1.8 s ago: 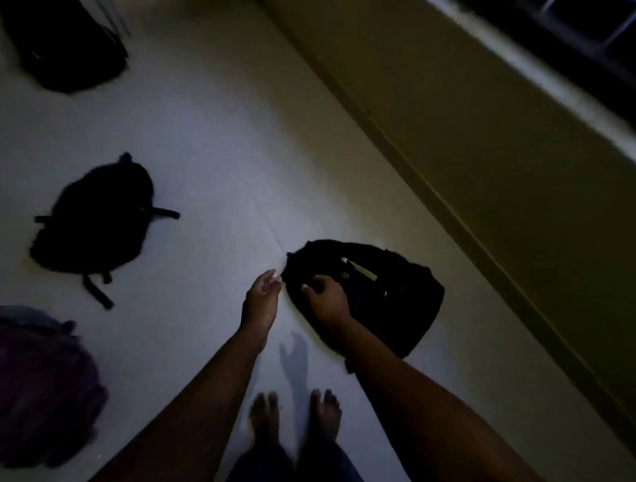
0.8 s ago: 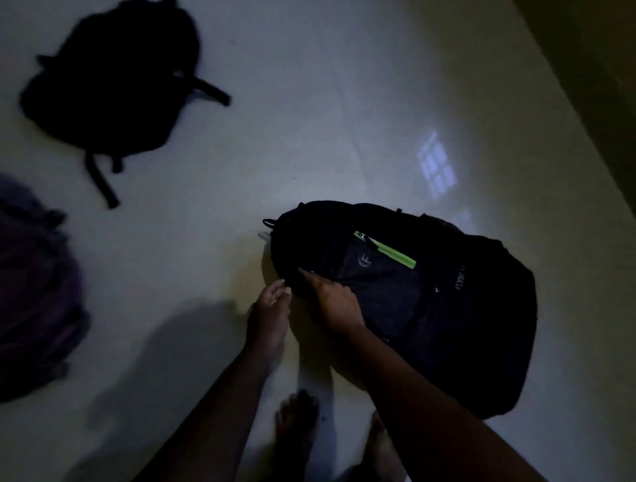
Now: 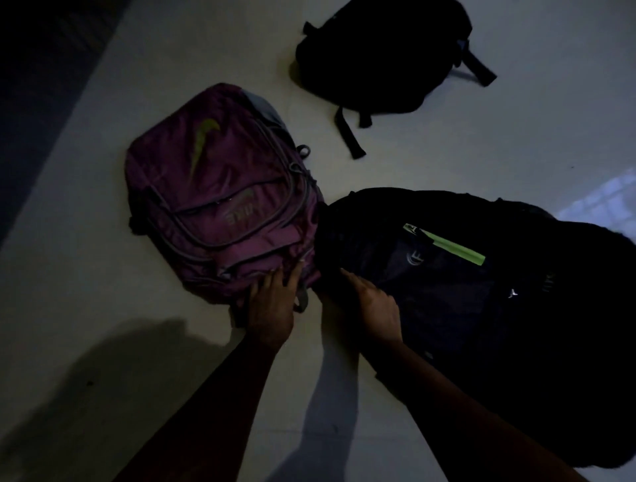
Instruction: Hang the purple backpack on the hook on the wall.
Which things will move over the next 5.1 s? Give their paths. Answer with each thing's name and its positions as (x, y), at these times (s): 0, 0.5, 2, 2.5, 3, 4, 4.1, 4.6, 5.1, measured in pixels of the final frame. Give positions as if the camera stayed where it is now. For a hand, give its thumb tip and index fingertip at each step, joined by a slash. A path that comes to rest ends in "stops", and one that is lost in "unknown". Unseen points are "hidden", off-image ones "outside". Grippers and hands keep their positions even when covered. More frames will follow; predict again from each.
purple Nike backpack: (224, 194) (200, 233) hidden outside outside outside outside outside hidden
black backpack with green stripe: (487, 313) (581, 414) hidden hidden (601, 165) stops
left hand: (293, 298)/(300, 254) (249, 283)/(265, 287) unknown
right hand: (345, 288)/(339, 260) (387, 343)/(349, 275) unknown

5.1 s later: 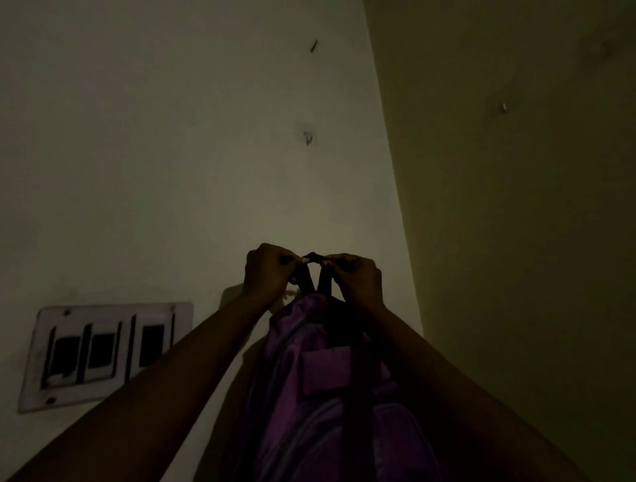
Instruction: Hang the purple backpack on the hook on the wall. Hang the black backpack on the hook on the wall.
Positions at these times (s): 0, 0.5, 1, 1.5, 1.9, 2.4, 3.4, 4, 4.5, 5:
purple Nike backpack: (333, 403) (293, 270) (287, 223) (292, 233) (309, 249) (347, 316) (322, 316) stops
left hand: (303, 255)/(301, 258) (303, 172)/(302, 175) (301, 127)/(297, 127) (308, 144)/(298, 142) (308, 153)/(299, 152) (307, 187)/(320, 192) unknown
right hand: (326, 260)/(325, 255) (326, 177)/(324, 175) (320, 133)/(319, 131) (317, 149)/(318, 151) (332, 155)/(327, 161) (360, 189)/(351, 212) unknown

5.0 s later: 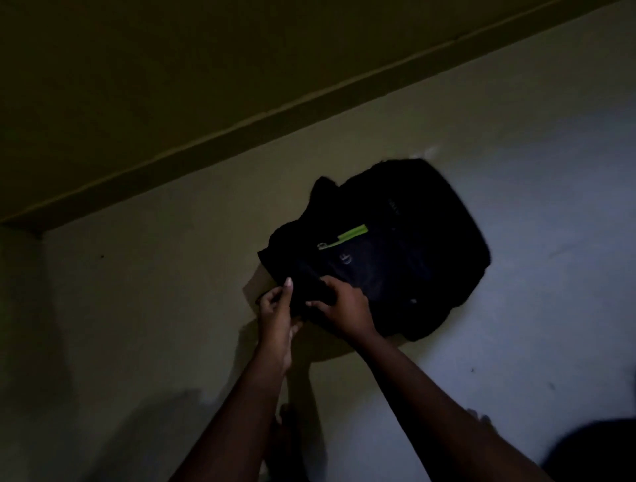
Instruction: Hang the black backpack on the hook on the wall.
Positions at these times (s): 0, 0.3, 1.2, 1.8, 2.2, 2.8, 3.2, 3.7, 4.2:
left hand: (290, 286)/(289, 287) (304, 323)/(292, 320) unknown
right hand: (310, 301)/(315, 282) (377, 329)/(380, 286) unknown

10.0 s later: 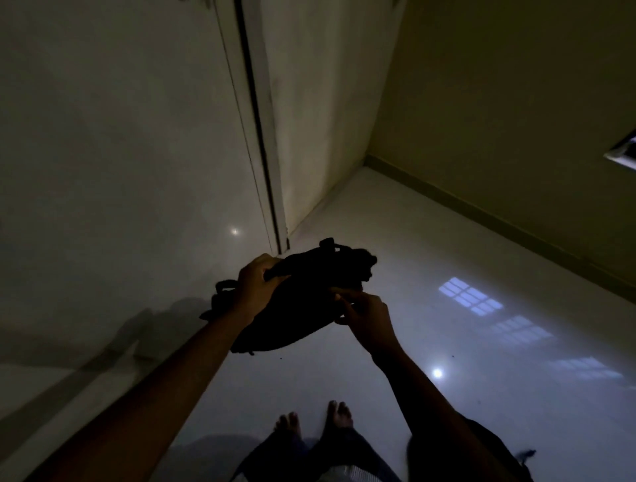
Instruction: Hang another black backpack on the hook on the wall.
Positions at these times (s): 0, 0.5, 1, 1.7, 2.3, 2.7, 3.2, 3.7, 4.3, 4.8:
black backpack with purple patch: (298, 298) (283, 325) (304, 354) (379, 273) (467, 108) outside outside outside outside outside
left hand: (284, 270)/(284, 264) (265, 283)/(277, 273) (300, 311)/(308, 290) (416, 198)/(420, 193) (504, 1)/(507, 5) outside outside outside outside outside
right hand: (339, 294)/(332, 285) (319, 292)/(314, 281) (306, 306)/(316, 302) (425, 197)/(426, 191) (532, 0)/(531, 5) outside outside outside outside outside

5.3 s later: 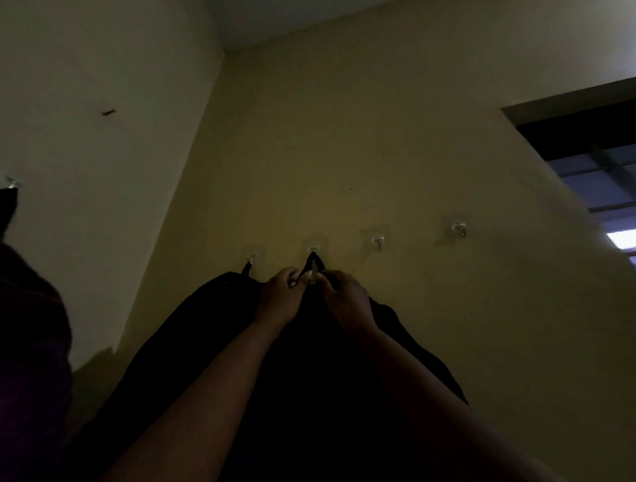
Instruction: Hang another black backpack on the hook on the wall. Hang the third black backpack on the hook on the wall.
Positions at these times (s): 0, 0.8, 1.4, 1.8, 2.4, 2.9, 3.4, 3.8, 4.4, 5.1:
left hand: (310, 268)/(300, 266) outside unknown
right hand: (317, 273)/(318, 271) outside unknown

